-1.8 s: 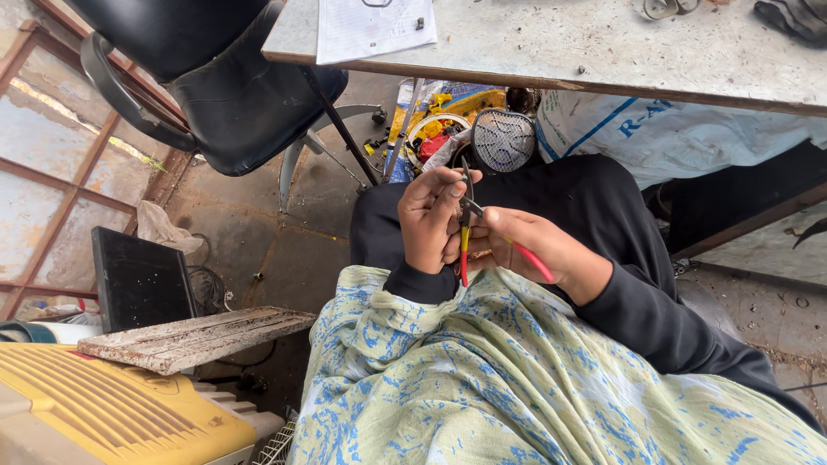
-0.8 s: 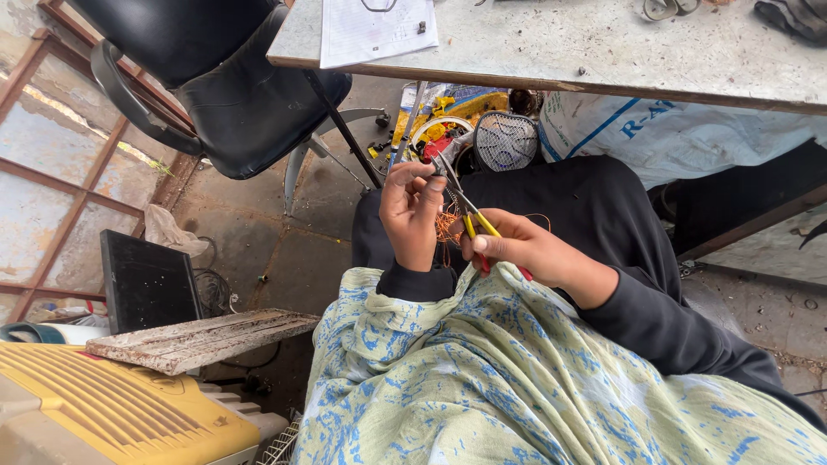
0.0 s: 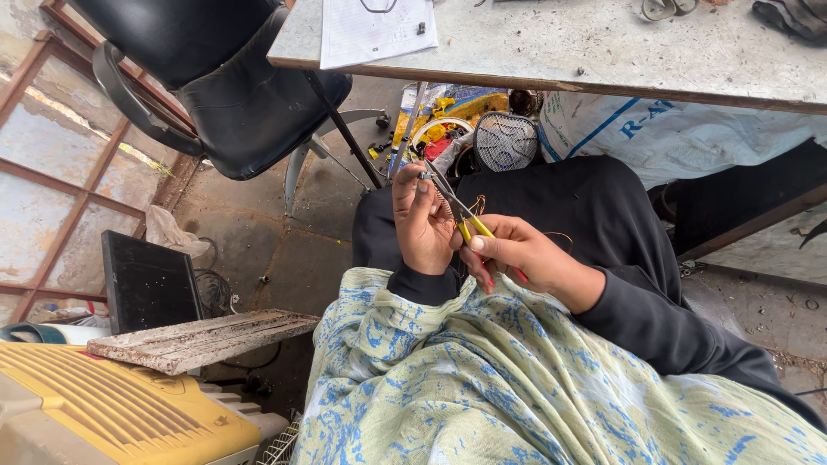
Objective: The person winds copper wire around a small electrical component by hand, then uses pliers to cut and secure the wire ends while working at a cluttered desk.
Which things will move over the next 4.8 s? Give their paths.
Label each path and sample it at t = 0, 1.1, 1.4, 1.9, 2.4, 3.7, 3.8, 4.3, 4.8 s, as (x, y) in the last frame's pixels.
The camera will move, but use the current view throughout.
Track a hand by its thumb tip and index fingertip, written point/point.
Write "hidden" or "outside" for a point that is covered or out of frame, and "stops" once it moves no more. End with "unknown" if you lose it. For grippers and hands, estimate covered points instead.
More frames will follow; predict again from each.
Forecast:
red and yellow handled pliers: (460, 211) (463, 208) (462, 208) (460, 208) (456, 209) (477, 206) stops
small black electrical component: (424, 176) (431, 178) (435, 183) (433, 183) (425, 178) (433, 166) (438, 170) (450, 173) (448, 172)
tangle of copper wire: (470, 212) (480, 204) (471, 202) (455, 216) (447, 225) (463, 224) (464, 222) stops
left hand: (422, 185)/(417, 170) (432, 185)/(429, 169) (436, 190)/(435, 178) (436, 189)/(435, 179) (424, 182)/(421, 171) (424, 173)/(428, 160) (433, 174)/(431, 161) (455, 180)/(448, 164) (440, 175)/(444, 166)
right hand: (475, 240)/(455, 244) (498, 226)/(453, 240) (503, 235)/(447, 239) (492, 235)/(450, 243) (486, 235)/(443, 248) (480, 240)/(469, 218) (480, 243)/(476, 213) (487, 236)/(473, 211) (479, 239)/(472, 207)

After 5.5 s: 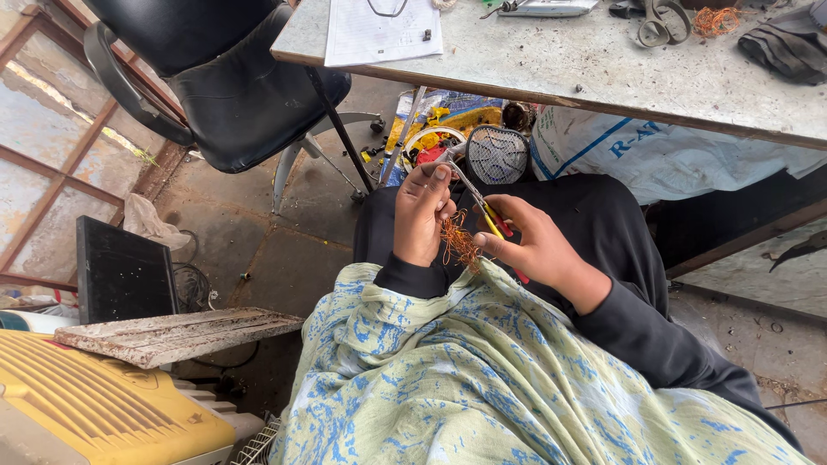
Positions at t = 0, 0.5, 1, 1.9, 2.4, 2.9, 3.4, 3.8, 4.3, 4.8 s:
tangle of copper wire: (459, 240) (465, 249) (453, 254) (444, 250) (443, 245) (440, 246) (444, 249) (452, 245) (455, 236) (463, 242)
left hand: (440, 173)/(445, 172) (446, 173)/(462, 175) (447, 189)/(446, 193) (447, 195)/(441, 191) (439, 184)/(435, 183) (436, 180)/(439, 181) (430, 176)/(439, 190) (436, 175)/(449, 166) (450, 179)/(454, 172) (437, 179)/(446, 186)
right hand: (477, 242)/(484, 203) (479, 247)/(484, 211) (488, 254)/(473, 228) (480, 262)/(464, 232) (477, 257)/(462, 229) (476, 253)/(471, 230) (479, 240)/(492, 191) (477, 243)/(487, 199) stops

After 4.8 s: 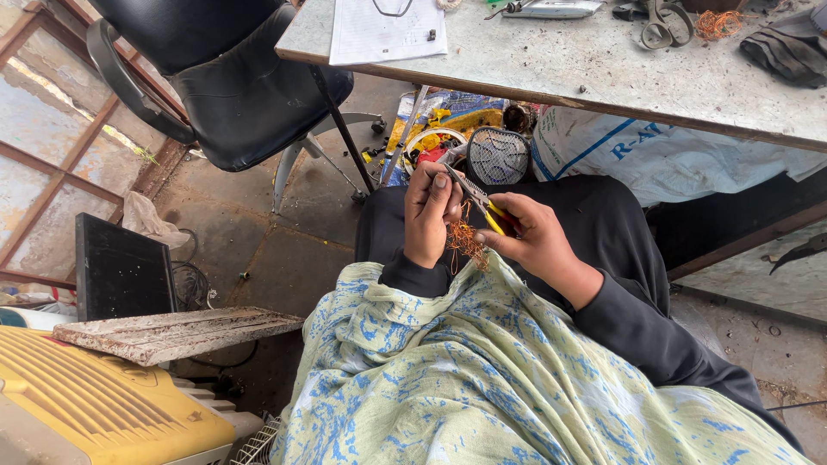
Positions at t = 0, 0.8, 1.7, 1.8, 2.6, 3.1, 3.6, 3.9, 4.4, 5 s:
small black electrical component: (447, 174) (448, 166) (450, 171) (449, 171) (465, 184) (464, 183) (461, 181) (457, 180) (455, 182) (453, 175)
tangle of copper wire: (465, 240) (457, 242) (461, 237) (459, 237) (478, 266) (480, 268) (480, 265) stops
left hand: (439, 177)/(448, 185) (443, 169)/(453, 179) (447, 175)/(446, 173) (443, 175)/(441, 171) (457, 186)/(464, 182) (459, 187)/(464, 187) (454, 185)/(461, 184) (449, 183)/(454, 186) (450, 186)/(454, 189) (437, 175)/(457, 177)
right hand: (476, 241)/(487, 204) (495, 226)/(469, 221) (486, 232)/(469, 216) (493, 227)/(469, 221) (483, 244)/(502, 188) (480, 243)/(498, 192) (481, 243)/(497, 185) (480, 240)/(495, 183) (479, 232)/(495, 190) (489, 234)/(477, 218)

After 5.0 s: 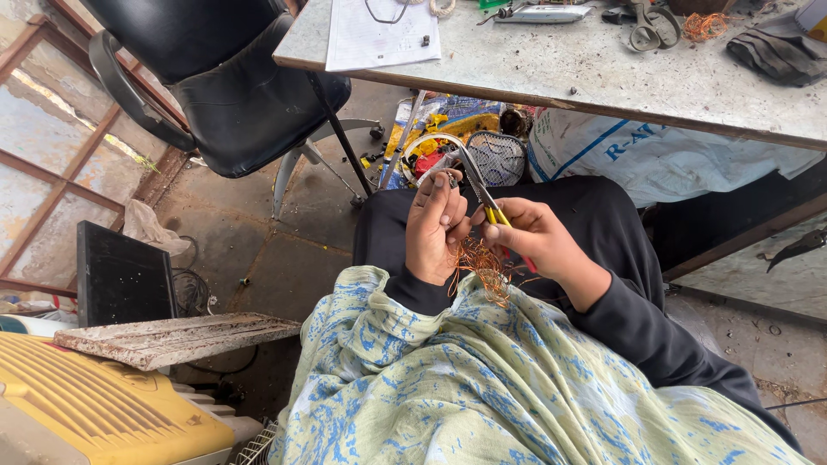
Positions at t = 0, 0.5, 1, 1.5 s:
red and yellow handled pliers: (485, 196) (477, 199) (477, 201) (512, 190)
left hand: (436, 177)/(456, 179) (439, 186)/(443, 189) (439, 181)/(446, 183) (455, 181)/(465, 183)
right hand: (488, 235)/(475, 219) (483, 234)/(494, 187) (480, 234)/(479, 213) (500, 222)/(500, 183)

